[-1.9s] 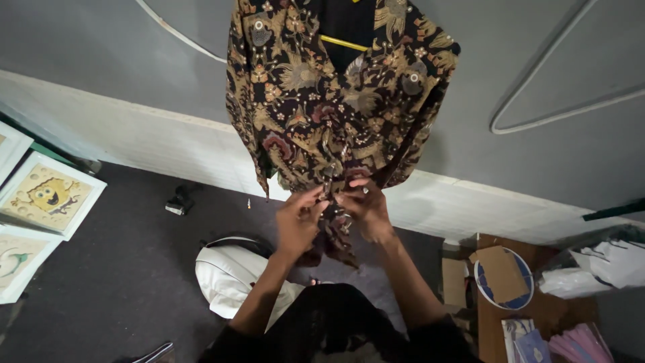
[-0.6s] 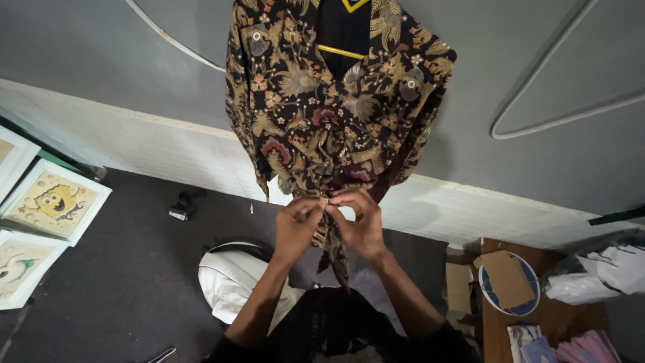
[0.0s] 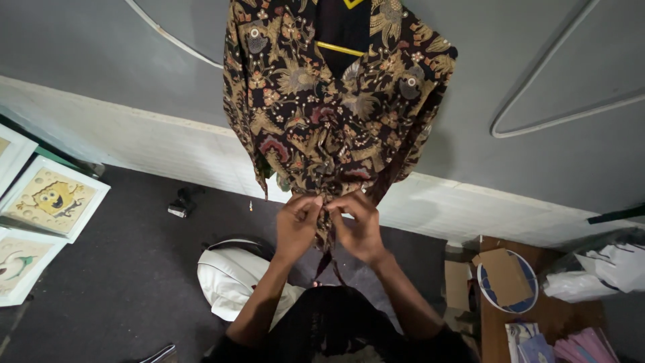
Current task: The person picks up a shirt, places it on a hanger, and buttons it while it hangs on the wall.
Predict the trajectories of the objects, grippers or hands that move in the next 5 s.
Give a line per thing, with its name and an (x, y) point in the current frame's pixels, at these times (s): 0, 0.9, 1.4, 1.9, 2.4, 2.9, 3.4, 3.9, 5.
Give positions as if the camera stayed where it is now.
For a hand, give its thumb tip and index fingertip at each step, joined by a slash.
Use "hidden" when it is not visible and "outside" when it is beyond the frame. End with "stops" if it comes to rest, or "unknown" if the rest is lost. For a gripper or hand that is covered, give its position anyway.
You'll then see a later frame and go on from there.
left hand: (320, 201)/(321, 203) (321, 200)/(316, 187) (317, 198)/(317, 193) (319, 199)/(320, 194) (317, 202)/(327, 194) (322, 197)/(320, 194) (311, 197)/(308, 196) (319, 196)/(317, 195) (321, 222)/(320, 218)
right hand: (332, 210)/(331, 205) (330, 203)/(329, 195) (331, 203)/(329, 196) (334, 204)/(330, 197) (333, 203)/(332, 201) (325, 205)/(328, 197) (321, 208)/(321, 206) (334, 201)/(330, 196) (338, 222)/(341, 205)

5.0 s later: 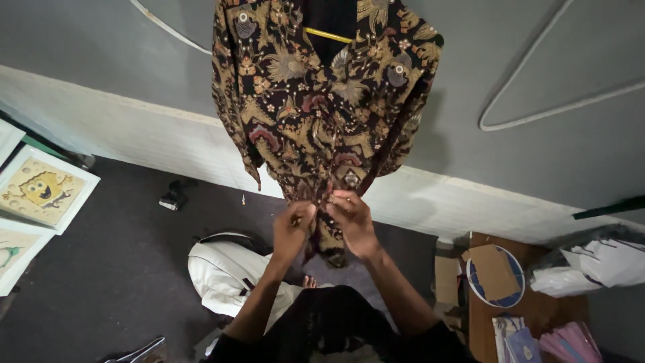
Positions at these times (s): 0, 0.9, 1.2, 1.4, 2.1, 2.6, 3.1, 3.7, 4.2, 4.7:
right hand: (328, 209)/(332, 193) (328, 206)/(335, 201) (332, 203)/(337, 199) (329, 204)/(333, 202) (322, 207)/(325, 203) (319, 207)/(319, 204) (321, 210)/(316, 205) (314, 214)/(317, 209) (315, 207)/(321, 204) (312, 213)/(320, 206)

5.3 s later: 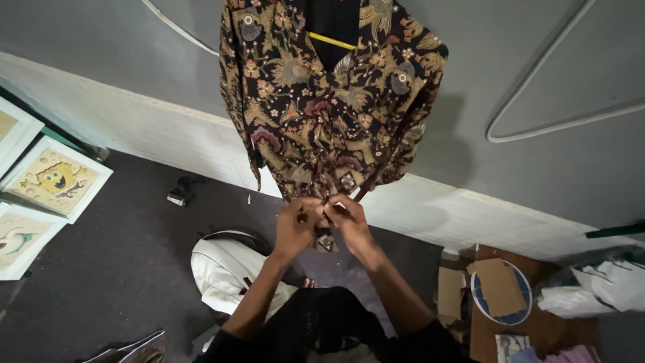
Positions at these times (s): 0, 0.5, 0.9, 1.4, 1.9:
left hand: (317, 208)/(316, 204) (276, 198)/(279, 194) (223, 69)/(211, 47) outside outside
right hand: (326, 207)/(326, 208) (348, 201)/(347, 195) (453, 84)/(470, 67) (455, 40)/(463, 43) (461, 19)/(464, 19)

